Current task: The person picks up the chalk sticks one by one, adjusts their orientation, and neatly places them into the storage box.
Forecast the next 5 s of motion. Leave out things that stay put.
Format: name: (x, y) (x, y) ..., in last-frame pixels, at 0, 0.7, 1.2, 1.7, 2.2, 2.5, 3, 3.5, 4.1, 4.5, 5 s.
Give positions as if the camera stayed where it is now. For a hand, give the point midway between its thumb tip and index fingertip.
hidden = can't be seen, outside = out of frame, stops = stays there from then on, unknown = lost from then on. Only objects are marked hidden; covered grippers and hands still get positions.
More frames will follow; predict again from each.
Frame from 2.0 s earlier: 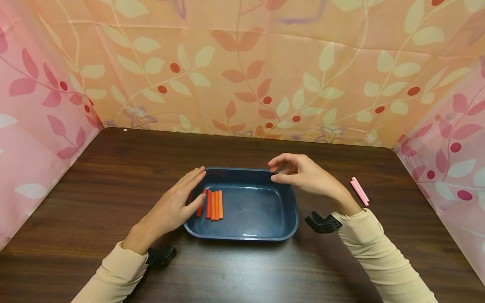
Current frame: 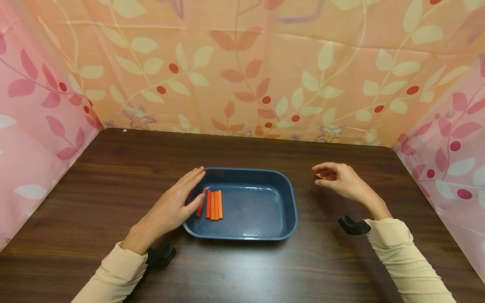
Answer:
orange chalk stick: (326, 180) (326, 181) (324, 183) (311, 176) (287, 173) (270, 174) (250, 180) (240, 183) (233, 190) (232, 197) (226, 203)
right hand: (314, 176) (321, 179) (319, 181) (306, 175) (281, 168) (264, 170) (243, 176) (233, 179) (227, 185) (226, 191) (224, 194)

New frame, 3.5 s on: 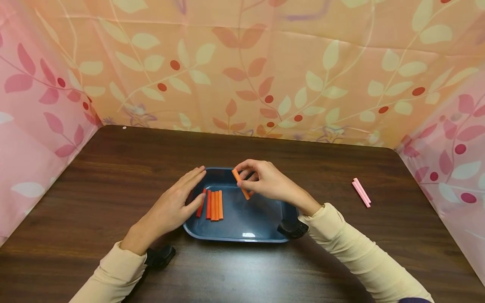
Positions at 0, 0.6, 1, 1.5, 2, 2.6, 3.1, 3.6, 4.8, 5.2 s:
orange chalk stick: (242, 184) (235, 191) (233, 198) (227, 204) stops
right hand: (235, 180) (228, 186) (227, 192) (225, 195) (227, 195) (235, 192) (249, 186) (270, 183) (327, 182) (340, 180)

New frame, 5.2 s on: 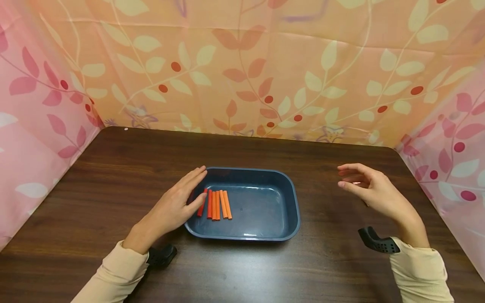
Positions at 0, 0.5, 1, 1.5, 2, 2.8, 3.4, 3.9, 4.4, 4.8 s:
pink chalk stick: (360, 193) (360, 193) (360, 193) (360, 195) (358, 197) (348, 193) (335, 189) (325, 187) (311, 178) (292, 176)
right hand: (339, 178) (348, 183) (355, 191) (354, 191) (354, 194) (345, 192) (332, 185) (321, 184) (305, 175) (287, 172)

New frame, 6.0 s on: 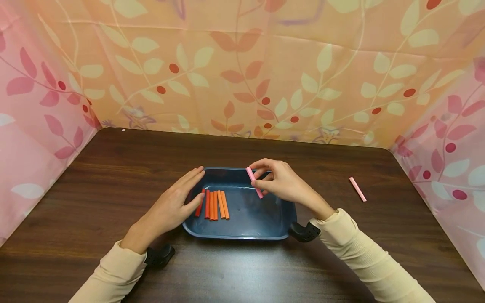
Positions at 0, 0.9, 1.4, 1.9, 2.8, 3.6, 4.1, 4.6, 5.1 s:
pink chalk stick: (255, 183) (240, 192) (236, 198) (229, 206) stops
right hand: (249, 178) (236, 188) (231, 192) (231, 196) (234, 194) (253, 185) (271, 180) (287, 177) (296, 176)

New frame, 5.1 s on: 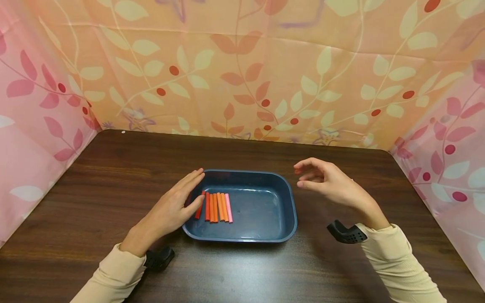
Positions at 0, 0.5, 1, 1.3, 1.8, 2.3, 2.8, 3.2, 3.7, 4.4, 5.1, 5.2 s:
pink chalk stick: (356, 190) (356, 190) (356, 190) (356, 190) (356, 190) (356, 190) (355, 190) (353, 190) (348, 189) (341, 185) (329, 185) (327, 186)
right hand: (296, 178) (308, 178) (323, 179) (331, 180) (343, 182) (350, 186) (353, 189) (351, 191) (346, 190) (339, 185) (326, 184) (324, 184)

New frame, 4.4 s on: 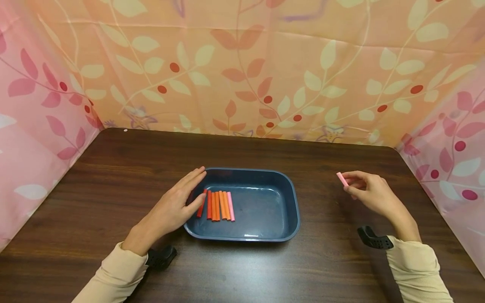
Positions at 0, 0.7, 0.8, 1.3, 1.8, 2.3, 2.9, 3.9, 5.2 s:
pink chalk stick: (346, 184) (332, 185) (331, 185) (320, 183) (303, 182) (287, 183) (266, 188) (249, 198) (235, 208)
right hand: (344, 184) (330, 182) (328, 182) (317, 181) (300, 180) (282, 181) (262, 186) (244, 195) (237, 199)

